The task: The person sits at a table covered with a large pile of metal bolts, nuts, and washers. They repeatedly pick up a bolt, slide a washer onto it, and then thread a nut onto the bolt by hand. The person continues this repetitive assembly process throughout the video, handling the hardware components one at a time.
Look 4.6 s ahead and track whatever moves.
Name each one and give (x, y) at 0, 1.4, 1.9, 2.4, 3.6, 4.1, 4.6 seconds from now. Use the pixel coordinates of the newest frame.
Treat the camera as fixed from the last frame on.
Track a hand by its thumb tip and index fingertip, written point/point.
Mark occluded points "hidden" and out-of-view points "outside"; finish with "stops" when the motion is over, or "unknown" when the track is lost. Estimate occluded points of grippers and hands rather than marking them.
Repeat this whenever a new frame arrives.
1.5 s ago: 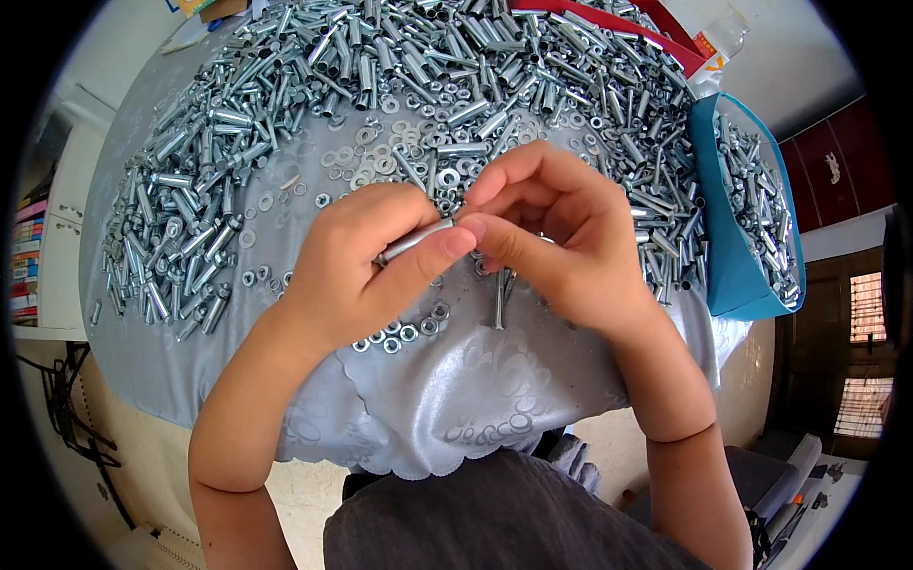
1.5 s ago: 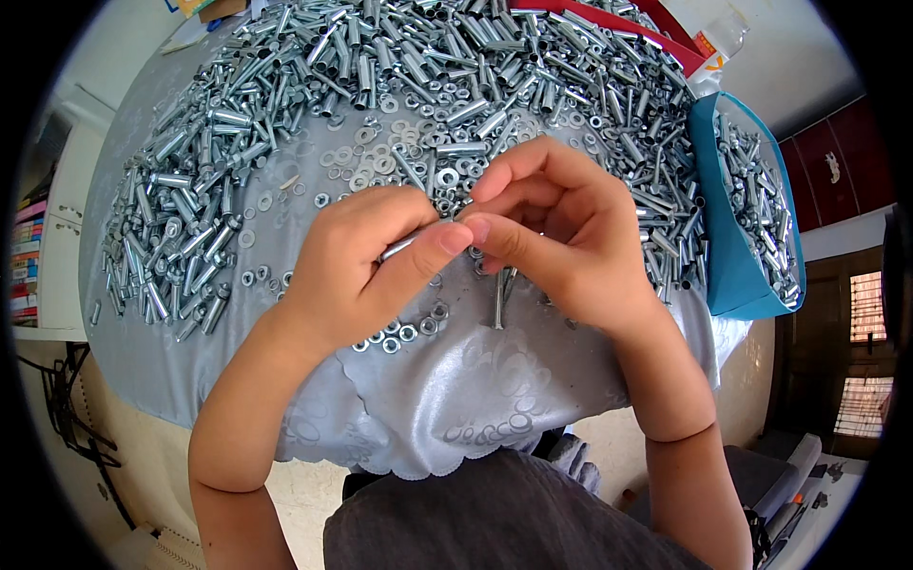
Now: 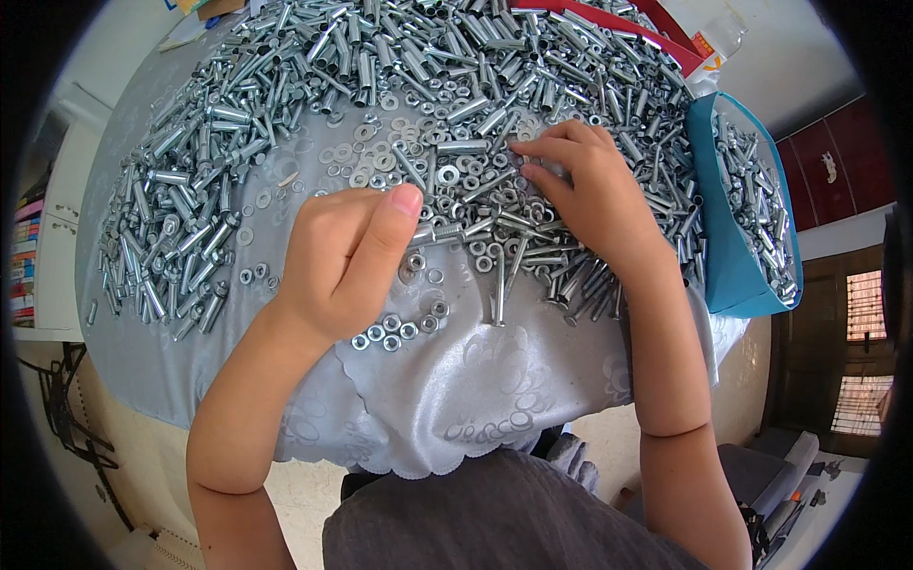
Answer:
sleeve anchor bolt: (424, 232) (430, 233) (425, 227) (429, 229) (437, 250) (441, 235) (445, 233)
flat washer: hidden (482, 205) (489, 209) (493, 189) (484, 242) (477, 230) (460, 228)
left hand: (402, 197)/(375, 249) (420, 194)/(385, 258) (406, 189)/(381, 253) (414, 187)/(385, 256) (428, 209)/(389, 266) (430, 201)/(402, 250) (447, 203)/(442, 250)
right hand: (535, 169)/(527, 150) (497, 214)/(492, 195) (497, 209)/(500, 209) (497, 186)/(505, 212) (488, 242)/(493, 248) (486, 235)/(473, 220) (470, 243)/(470, 217)

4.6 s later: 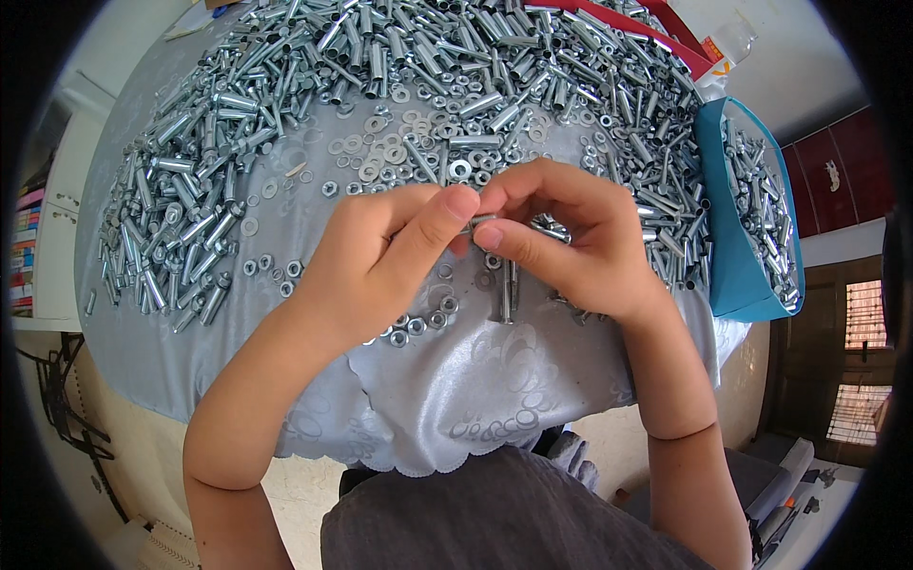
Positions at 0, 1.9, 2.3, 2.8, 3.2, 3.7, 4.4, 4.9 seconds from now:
sleeve anchor bolt: (459, 228) (387, 198) (415, 223) (406, 219) (403, 219) (407, 228) (381, 218) (386, 221)
left hand: (464, 198)/(454, 245) (447, 173)/(450, 196) (476, 212)/(462, 227) (473, 203)/(471, 225) (473, 202)/(468, 224) (480, 224)/(465, 246) (448, 225)/(449, 245) (454, 225)/(457, 243)
right hand: (485, 239)/(485, 212) (555, 164)/(557, 151) (501, 219)/(505, 201) (491, 226)/(499, 202) (484, 231)/(492, 201) (487, 251)/(495, 221) (584, 163)/(587, 136) (584, 169)/(580, 147)

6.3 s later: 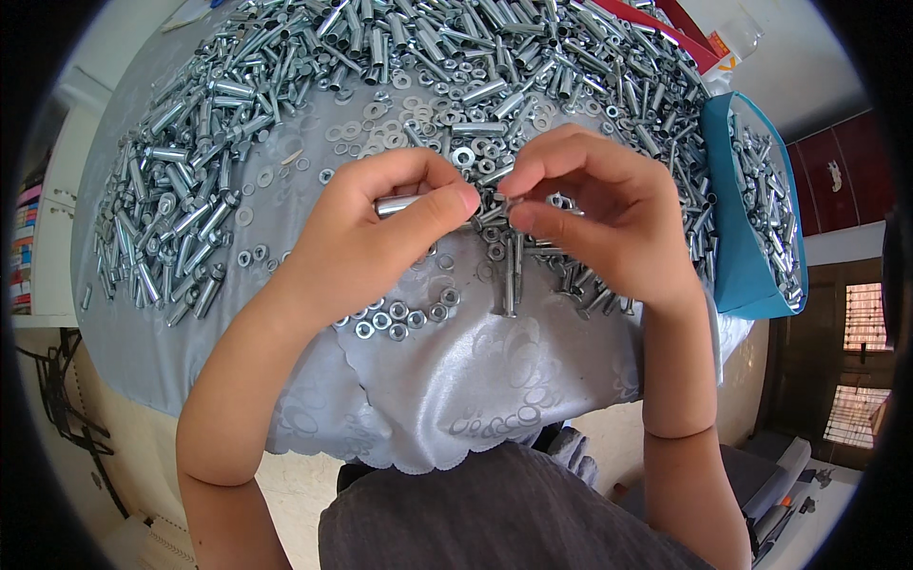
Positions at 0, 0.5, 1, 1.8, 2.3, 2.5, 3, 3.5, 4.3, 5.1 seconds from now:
sleeve anchor bolt: (404, 205) (406, 210) (400, 226) (410, 252) (388, 210) (383, 196) (393, 205) (391, 230) (423, 225) (426, 214)
flat washer: hidden hidden hidden hidden hidden hidden (455, 213) (459, 252) (450, 232) (448, 213)
small spring washer: hidden hidden hidden hidden hidden hidden hidden hidden (454, 233) (452, 213)
hex nut: (511, 207) (496, 226) (491, 249) (476, 298) (458, 251) (452, 227) (470, 214) (475, 254) (464, 236) (462, 211)
left hand: (467, 197)/(460, 210) (474, 207)/(466, 217) (481, 231)/(465, 251) (502, 249)/(460, 282) (474, 179)/(460, 213) (455, 144)/(455, 187) (469, 156)/(449, 193) (479, 199)/(453, 196) (459, 167)/(447, 179) (445, 146)/(444, 176)
right hand: (528, 212)/(517, 182) (510, 237)/(506, 192) (505, 254)/(505, 213) (492, 299)/(498, 258) (482, 267)/(486, 229) (476, 253)/(472, 211) (475, 239)/(491, 214) (472, 288)/(494, 289) (468, 278)/(483, 276) (497, 234)/(482, 228)

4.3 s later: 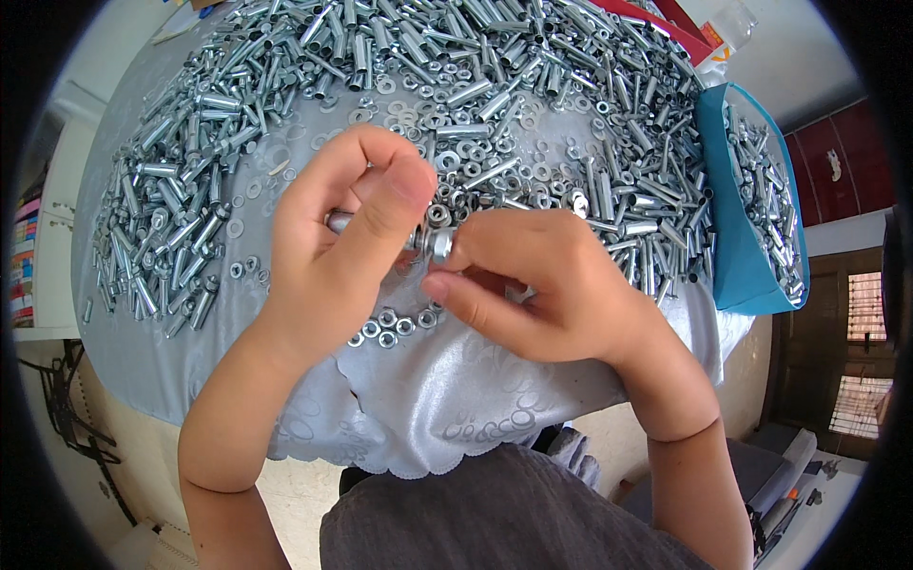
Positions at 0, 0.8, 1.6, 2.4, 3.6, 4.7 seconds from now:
sleeve anchor bolt: (399, 237) (402, 225) (393, 222) (389, 220) (405, 233) hidden
flat washer: (427, 242) (424, 223) (414, 227) (407, 221) (423, 238) hidden
small spring washer: (431, 244) (428, 223) (418, 227) (411, 221) (426, 239) hidden
hex nut: (442, 245) (437, 221) (427, 228) (418, 221) (432, 240) hidden
left hand: (431, 178)/(424, 189) (416, 157)/(421, 185) (401, 152)/(410, 171) (399, 147)/(404, 166) (414, 159)/(422, 194) (132, 106)/(175, 95)
right hand: (449, 286)/(465, 284) (473, 243)/(458, 237) (469, 255)/(447, 230) (473, 261)/(445, 240) (451, 265)/(444, 215) (551, 126)/(515, 134)

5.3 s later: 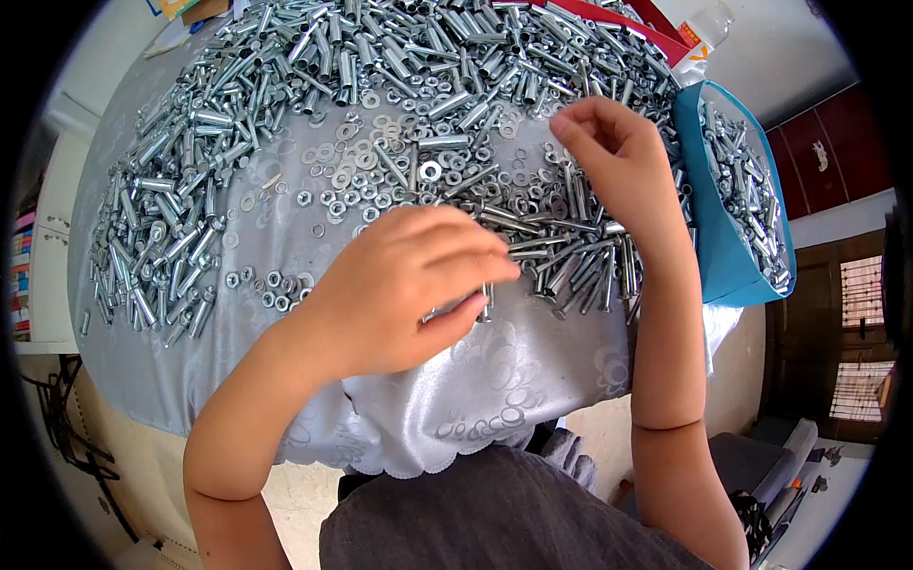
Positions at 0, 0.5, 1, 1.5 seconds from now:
left hand: (471, 288)/(498, 262) (462, 298)/(477, 283) stops
right hand: (560, 124)/(562, 129) (564, 183)/(577, 161) (563, 188)/(557, 167) (570, 228)/(565, 178)

